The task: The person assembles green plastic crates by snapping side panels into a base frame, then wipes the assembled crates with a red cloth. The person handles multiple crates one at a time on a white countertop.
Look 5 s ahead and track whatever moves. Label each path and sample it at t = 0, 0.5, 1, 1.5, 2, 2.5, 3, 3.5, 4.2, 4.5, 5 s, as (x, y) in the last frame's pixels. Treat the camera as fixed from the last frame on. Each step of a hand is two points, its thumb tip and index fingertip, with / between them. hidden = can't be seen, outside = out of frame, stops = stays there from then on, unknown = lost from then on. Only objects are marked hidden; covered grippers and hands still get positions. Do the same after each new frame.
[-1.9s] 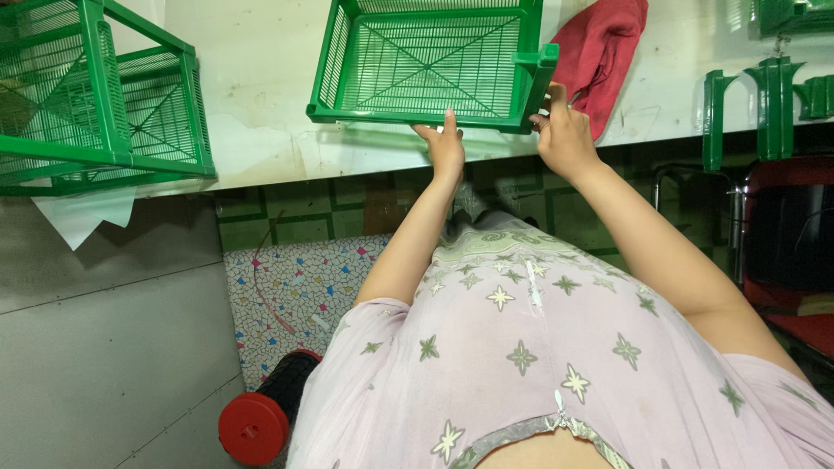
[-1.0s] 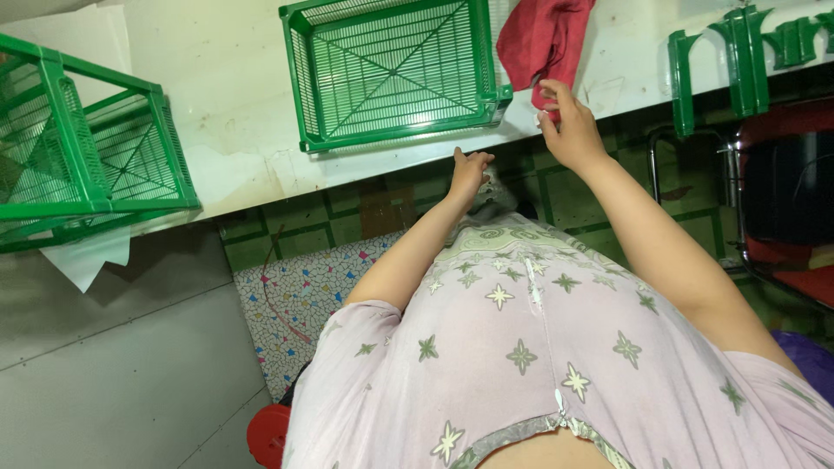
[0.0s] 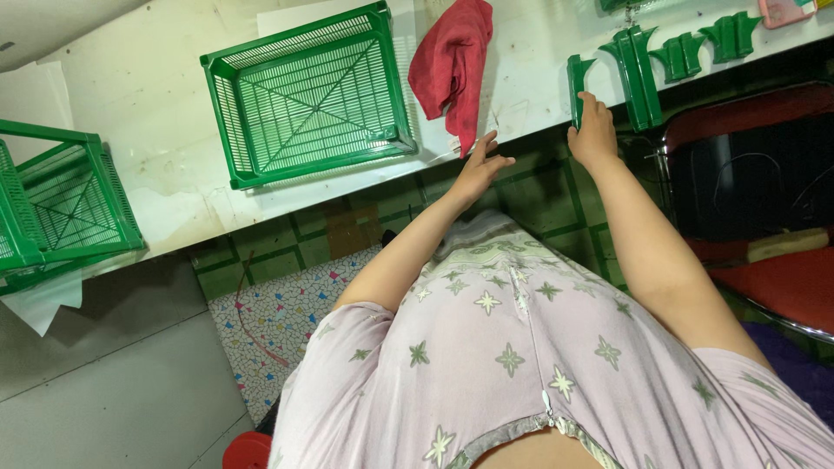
green plastic mesh basket: (310, 99) (310, 99) (310, 99) (310, 99) (310, 99) (395, 107) (413, 100) (381, 104) (310, 120) (301, 130) (293, 134)
green plastic corner post: (577, 91) (571, 84) (451, 176) (106, 336) (29, 335) (90, 254) (68, 255) (50, 267) outside outside outside
left hand: (509, 162)/(494, 131) (517, 154)/(511, 125) (506, 146)/(505, 103) (431, 163)/(409, 117) (370, 167)/(361, 131) (321, 152)/(304, 138) (328, 153)/(332, 150) (302, 141)/(309, 143) (252, 120)/(259, 126) (259, 121)/(258, 111) (291, 112)/(255, 81)
right hand: (572, 133)/(583, 94) (563, 115)/(578, 69) (513, 134)/(543, 78) (420, 181)/(426, 123) (373, 181)/(373, 130) (379, 162)/(379, 109) (377, 154)/(367, 117) (377, 147)/(367, 104) (370, 157)/(365, 124) (367, 165)/(372, 145) (396, 172)/(393, 121)

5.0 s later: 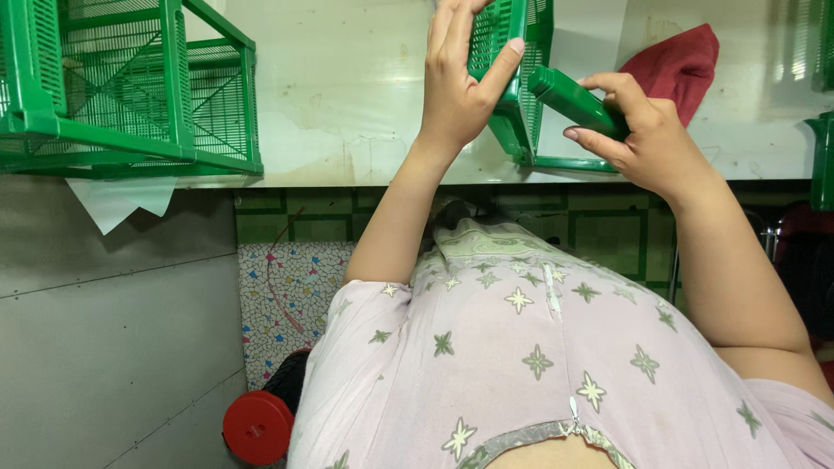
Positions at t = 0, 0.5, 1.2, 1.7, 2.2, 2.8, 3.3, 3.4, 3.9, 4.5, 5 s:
green plastic mesh basket: (511, 65) (560, 54) (578, 49) (588, 47) (588, 51) (605, 43) (590, 36) (580, 33) (552, 37) (506, 46) (524, 55)
green plastic corner post: (582, 104) (817, 103) outside outside outside outside outside outside outside (468, 58) (450, 115)
left hand: (514, 43)/(495, 1) (580, 39)/outside (575, 18)/outside (595, 45)/outside (621, 73)/outside (646, 72)/outside (616, 94)/(589, 44) (602, 90)/(572, 43) (520, 61)/(503, 29) (425, 96)/(415, 74) (438, 142)/(429, 129)
right hand: (568, 135)/(590, 84) (621, 142)/(619, 75) (649, 114)/(625, 63) (650, 121)/(631, 64) (647, 119)/(634, 64) (633, 111)/(628, 71) (615, 90)/(622, 43) (616, 93)/(623, 46) (609, 95)/(626, 17) (565, 135)/(573, 78) (547, 149)/(551, 102)

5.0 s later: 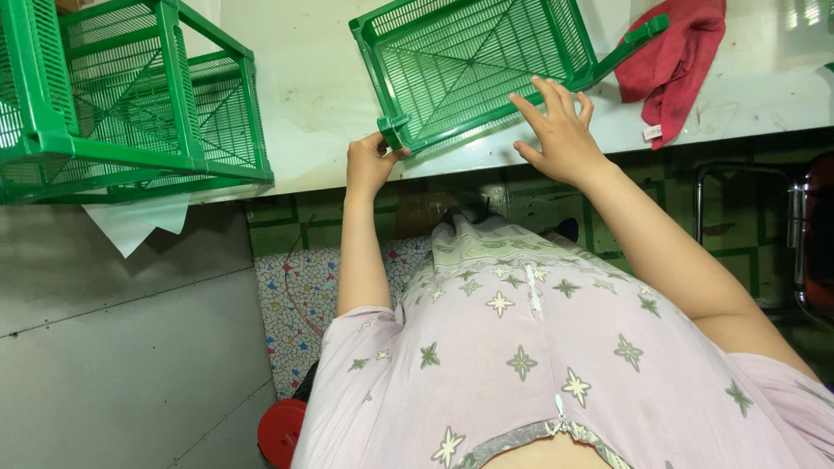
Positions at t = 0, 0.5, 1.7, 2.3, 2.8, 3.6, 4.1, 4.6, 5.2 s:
green plastic mesh basket: (472, 60) (480, 57) (495, 35) (477, 34) (451, 16) stops
green plastic corner post: (392, 134) (409, 146) (557, 123) (575, 86) (538, 72) stops
green plastic corner post: outside outside outside outside outside outside outside (733, 73) (718, 84)
left hand: (408, 151)/(398, 138) (430, 155)/(417, 152) (516, 150)/(504, 118) (500, 165)/(501, 125) (516, 160)/(527, 137) (597, 173)/(620, 140) (628, 171)/(651, 135) (622, 168)/(642, 135) (620, 171)/(635, 144)
right hand: (517, 147)/(513, 100) (517, 160)/(512, 116) (530, 145)/(534, 126) (548, 120)/(555, 105) (572, 140)/(588, 115) (683, 153)/(704, 133) (710, 144)/(732, 116) (708, 144)/(728, 108) (695, 134)/(720, 108)

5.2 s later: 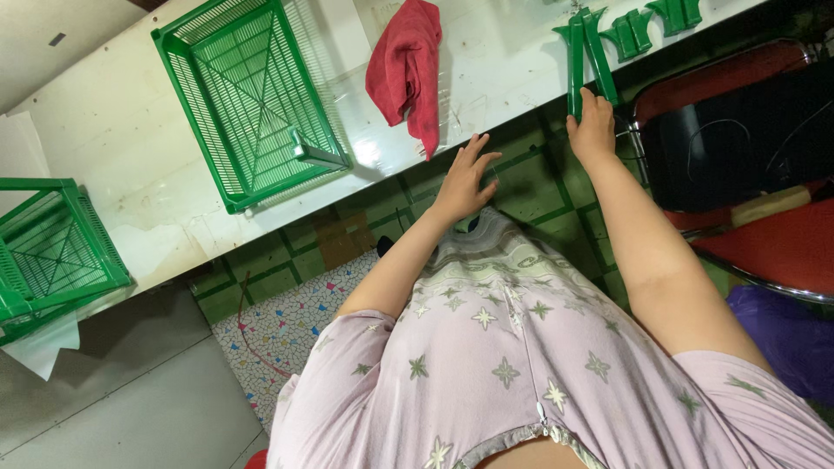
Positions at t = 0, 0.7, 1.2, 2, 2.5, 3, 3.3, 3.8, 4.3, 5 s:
green plastic corner post: (575, 68) (528, 64) (369, 127) (243, 157) (271, 150) (293, 140) (283, 141) (285, 150) (304, 138) (322, 108)
red cloth: (407, 72) (407, 72) (407, 72) (451, 61) (456, 60) (417, 90) (401, 144) (412, 134) (409, 162) (414, 168)
left hand: (494, 183)/(498, 155) (487, 179)/(488, 148) (459, 144)/(442, 98) (367, 153)/(339, 106) (379, 148)/(375, 116) (379, 141)/(384, 116) (381, 139)/(382, 109) (390, 143)/(388, 112) (390, 138)/(386, 111) (397, 112)/(400, 92)
right hand: (571, 120)/(584, 90) (544, 116)/(559, 83) (472, 141)/(475, 106) (464, 108)/(471, 84) (477, 97)/(476, 88) (432, 50)/(424, 38) (400, 86)/(408, 72) (400, 83)/(409, 70) (399, 109)/(391, 87) (410, 132)/(401, 114)

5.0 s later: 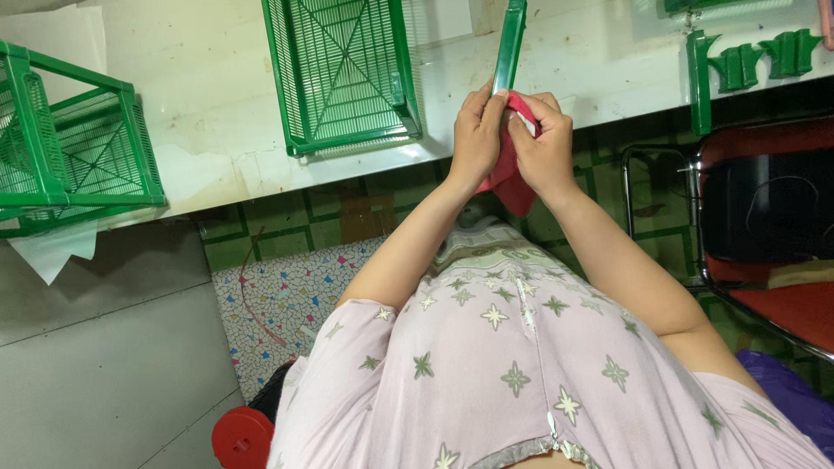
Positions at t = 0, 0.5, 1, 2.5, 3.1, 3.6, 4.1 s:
green plastic corner post: (507, 65) (516, 67) (506, 54) (530, 79) (541, 77) (517, 61) (502, 54)
red cloth: (511, 154) (525, 144) (517, 140) (547, 108) (553, 65) (536, 93) (527, 50)
left hand: (500, 95)/(503, 76) (510, 97)/(514, 79) (500, 84)/(504, 66) (517, 98)/(527, 81) (524, 94)/(534, 78) (520, 86)/(505, 68) (504, 89)/(500, 71)
right hand: (512, 117)/(507, 97) (533, 94)/(528, 72) (514, 94)/(511, 79) (560, 55)/(568, 34) (591, 12)/(581, 7) (543, 40)/(551, 30) (541, 17)/outside

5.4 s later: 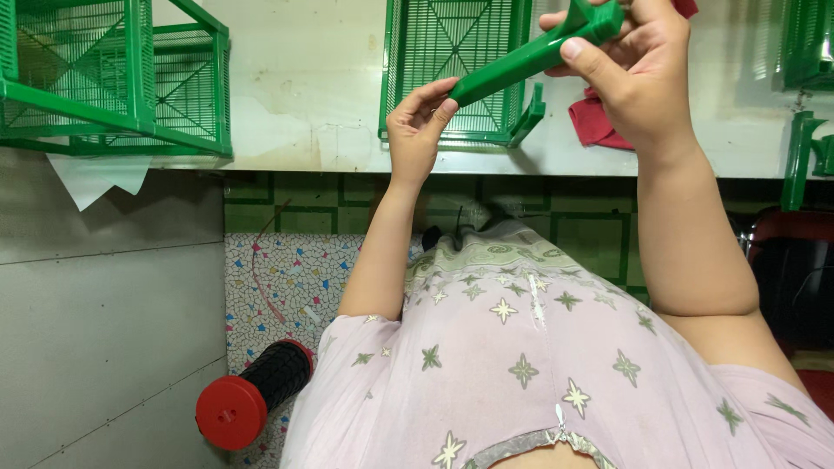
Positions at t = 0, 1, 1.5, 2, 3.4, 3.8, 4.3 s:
green plastic mesh basket: (456, 50) (456, 50) (445, 55) (413, 69) (417, 100) (413, 104) (410, 104)
green plastic corner post: (528, 120) (528, 120) (514, 142) (463, 171) (440, 194) stops
green plastic corner post: (528, 61) (440, 115) (448, 88) (468, 91) (492, 150) (486, 159) (490, 157)
left hand: (455, 103)/(451, 80) (396, 108)/(398, 105) (397, 103)/(405, 100) (387, 68)/(397, 65) (423, 94)/(455, 42) (416, 110)/(448, 42) (427, 121)/(464, 49)
right hand: (569, 44)/outside (449, 118)/(477, 103) (459, 125)/(463, 91) (496, 111)/(487, 106) (506, 171)/(498, 135) (493, 181)/(489, 145) (499, 175)/(493, 141)

